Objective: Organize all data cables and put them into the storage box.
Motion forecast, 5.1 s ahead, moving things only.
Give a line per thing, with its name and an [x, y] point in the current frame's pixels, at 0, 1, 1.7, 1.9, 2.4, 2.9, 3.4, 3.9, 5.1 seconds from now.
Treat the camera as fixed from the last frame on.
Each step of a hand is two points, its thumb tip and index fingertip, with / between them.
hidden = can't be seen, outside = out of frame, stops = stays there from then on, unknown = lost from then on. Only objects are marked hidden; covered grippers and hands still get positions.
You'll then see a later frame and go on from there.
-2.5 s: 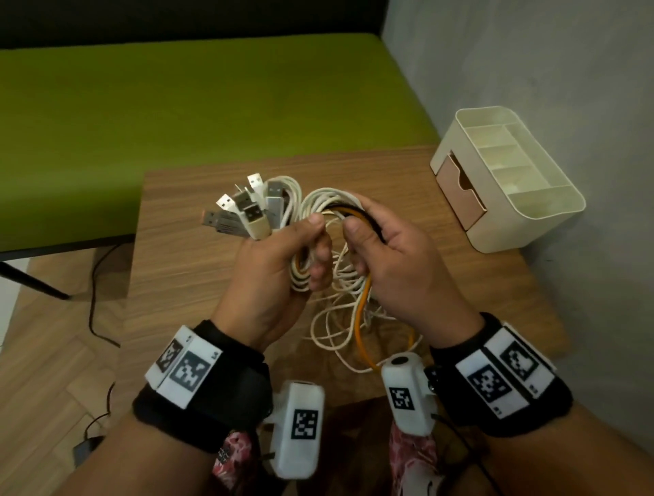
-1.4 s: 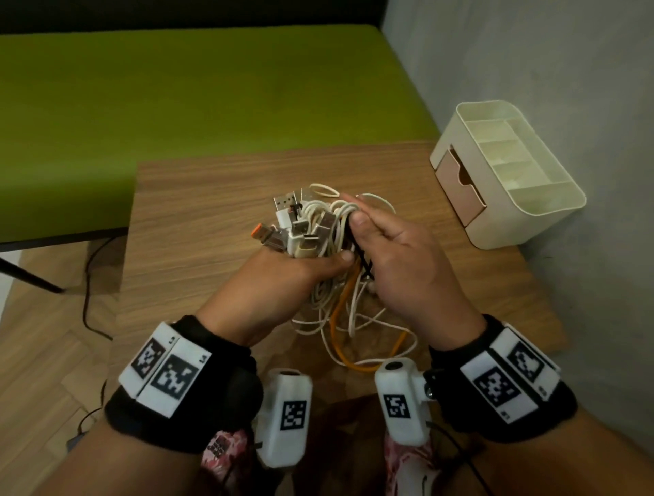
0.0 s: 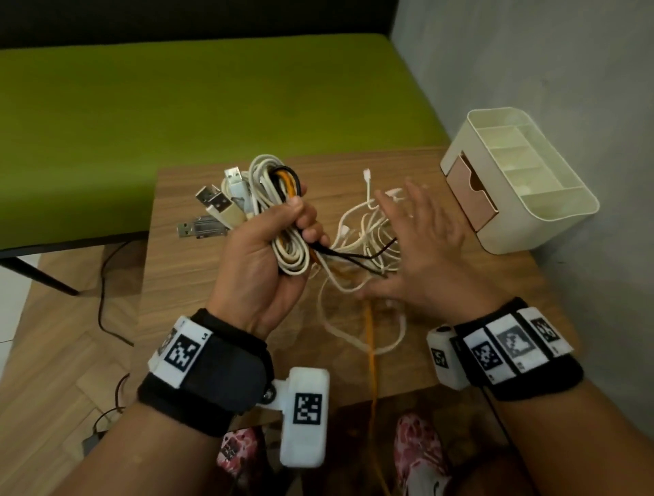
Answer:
bundle of white, black and orange data cables: [286, 217] [291, 226] [320, 222] [320, 213] [317, 241] [328, 230] [324, 236] [313, 224] [356, 235]
left hand: [304, 204]/[308, 194] [309, 211]/[305, 215] [333, 208]/[346, 219] [334, 205]/[345, 218] [328, 241]/[330, 243] [340, 225]/[348, 233] [340, 235]/[340, 241] [324, 213]/[321, 219] [382, 264]/[388, 248]
right hand: [354, 291]/[375, 188] [348, 303]/[358, 183] [351, 215]/[396, 162] [355, 205]/[397, 127] [348, 253]/[364, 206] [363, 237]/[370, 248] [362, 242]/[379, 218] [375, 249]/[370, 289] [358, 260]/[345, 225]

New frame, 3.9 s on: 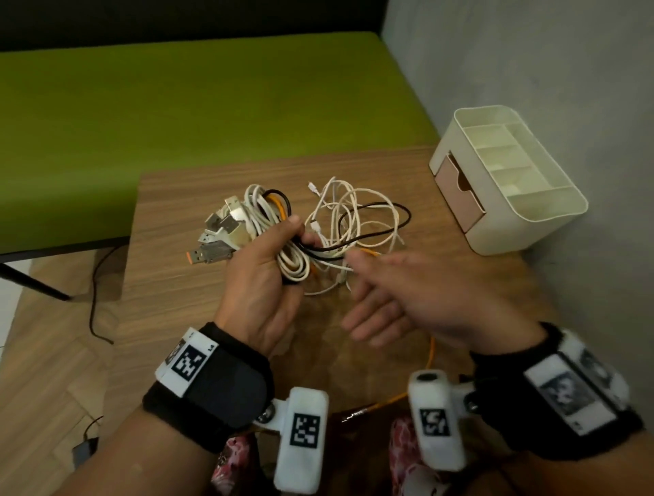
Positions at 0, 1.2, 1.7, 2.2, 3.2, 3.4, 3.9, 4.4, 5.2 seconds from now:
bundle of white, black and orange data cables: [286, 230] [332, 240] [329, 242] [330, 237] [333, 257] [321, 250] [354, 282] [328, 268] [324, 257]
left hand: [300, 218]/[295, 224] [362, 269]/[369, 252] [365, 280]/[372, 273] [352, 259]/[364, 265] [354, 298]/[359, 267] [338, 279]/[353, 254] [373, 332]/[388, 297] [356, 312]/[395, 259] [337, 291]/[340, 268]
right hand: [347, 256]/[348, 296] [330, 268]/[319, 230] [359, 214]/[308, 231] [314, 264]/[322, 296] [360, 292]/[339, 201] [360, 261]/[351, 220] [379, 283]/[341, 212] [359, 318]/[331, 255] [383, 252]/[366, 242]

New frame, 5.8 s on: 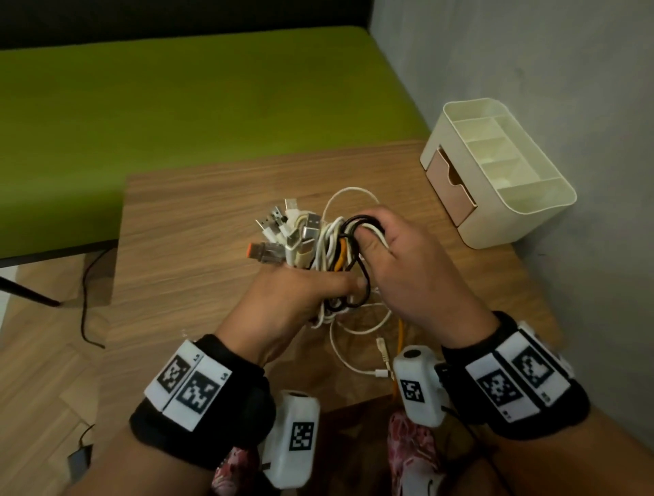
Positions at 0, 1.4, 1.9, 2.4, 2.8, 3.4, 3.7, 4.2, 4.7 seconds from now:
bundle of white, black and orange data cables: [329, 256] [287, 227] [296, 233] [286, 228] [277, 223] [286, 227] [282, 224] [226, 204] [250, 213]
left hand: [366, 285]/[357, 275] [309, 248]/[311, 229] [323, 258]/[323, 229] [313, 256]/[305, 250] [304, 249]/[294, 242] [314, 252]/[305, 238] [308, 248]/[303, 241] [247, 221]/[233, 223] [268, 230]/[261, 226]
right hand: [356, 226]/[341, 223] [353, 234]/[352, 230] [364, 258]/[378, 265] [352, 251]/[364, 180] [328, 252]/[363, 252] [334, 238]/[341, 257] [328, 244]/[326, 242] [375, 257]/[383, 277] [439, 199]/[426, 235]

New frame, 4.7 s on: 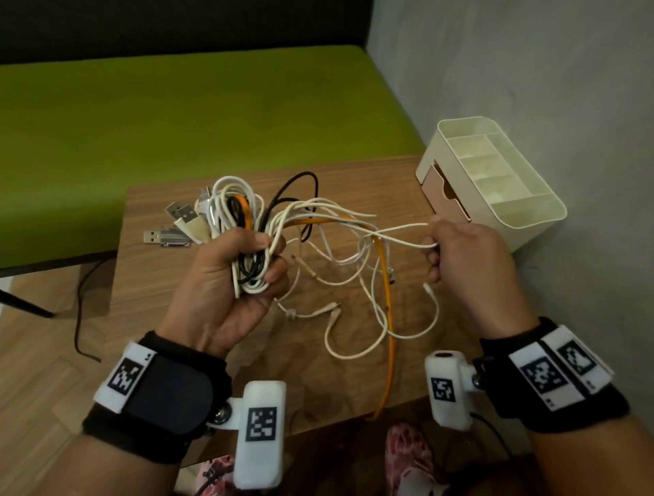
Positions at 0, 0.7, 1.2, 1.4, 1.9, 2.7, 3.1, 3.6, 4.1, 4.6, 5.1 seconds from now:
bundle of white, black and orange data cables: [250, 227] [268, 235] [209, 215] [235, 222] [321, 268] [303, 248] [300, 250] [297, 253] [331, 268] [342, 277] [339, 279]
left hand: [268, 244]/[261, 241] [291, 255]/[282, 243] [244, 225]/[223, 212] [263, 238]/[237, 238] [346, 305]/[355, 283] [326, 268]/[329, 237] [329, 276]/[324, 234] [333, 281]/[335, 243] [359, 293]/[372, 273] [392, 315]/[389, 300] [392, 328]/[393, 309]
right hand: [434, 214]/[422, 249] [369, 265]/[341, 255] [415, 225]/[435, 262] [389, 239]/[406, 243] [350, 281]/[352, 186] [365, 248]/[358, 227] [381, 237]/[373, 191] [350, 266]/[355, 260] [368, 239]/[354, 233] [411, 209]/[338, 219] [419, 227]/[353, 192]

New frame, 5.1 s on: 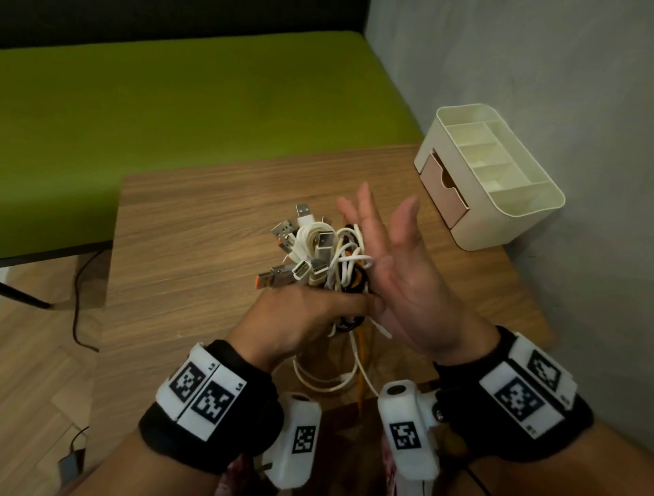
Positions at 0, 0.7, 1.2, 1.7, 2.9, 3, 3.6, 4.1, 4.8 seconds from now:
bundle of white, black and orange data cables: [335, 266] [279, 235] [275, 233] [250, 223] [299, 242] [301, 242] [311, 247] [315, 248] [292, 235]
left hand: [389, 315]/[389, 296] [322, 254]/[323, 236] [316, 254]/[316, 231] [290, 230]/[287, 216] [325, 258]/[340, 253] [330, 261]/[344, 247] [343, 263]/[359, 244] [356, 281]/[360, 283] [334, 258]/[340, 248]
right hand: [415, 210]/[350, 179] [320, 292]/[306, 231] [360, 241]/[368, 237] [372, 241]/[392, 257] [356, 246]/[379, 194] [360, 241]/[387, 217] [348, 233]/[333, 226] unknown

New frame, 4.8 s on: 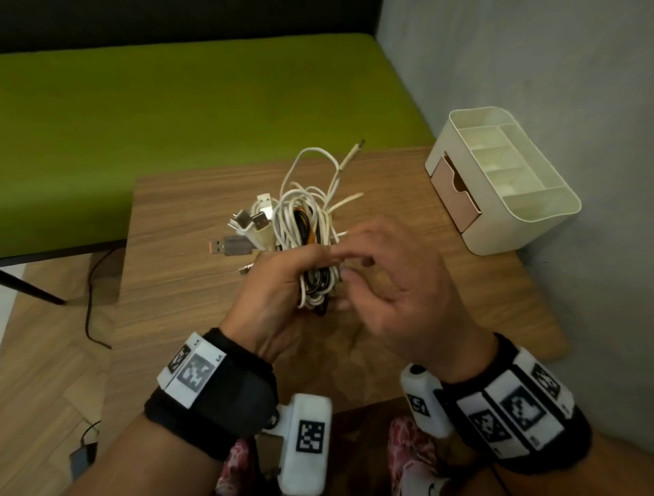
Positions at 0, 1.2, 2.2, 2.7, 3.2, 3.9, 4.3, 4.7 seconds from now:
bundle of white, black and orange data cables: [304, 237] [325, 259] [307, 244] [308, 245] [330, 258] [339, 260] [350, 267] [350, 268]
left hand: [345, 261]/[351, 251] [353, 299]/[361, 282] [340, 275]/[340, 259] [337, 273]/[338, 258] [357, 294]/[362, 274] [369, 288]/[378, 253] [381, 294]/[384, 259] [381, 268]/[400, 266]
right hand: [350, 268]/[338, 247] [356, 274]/[336, 234] [367, 233]/[357, 242] [375, 249]/[386, 285] [378, 247]/[372, 179] [371, 218]/[359, 222] [396, 210]/[351, 207] [443, 218]/[370, 179]

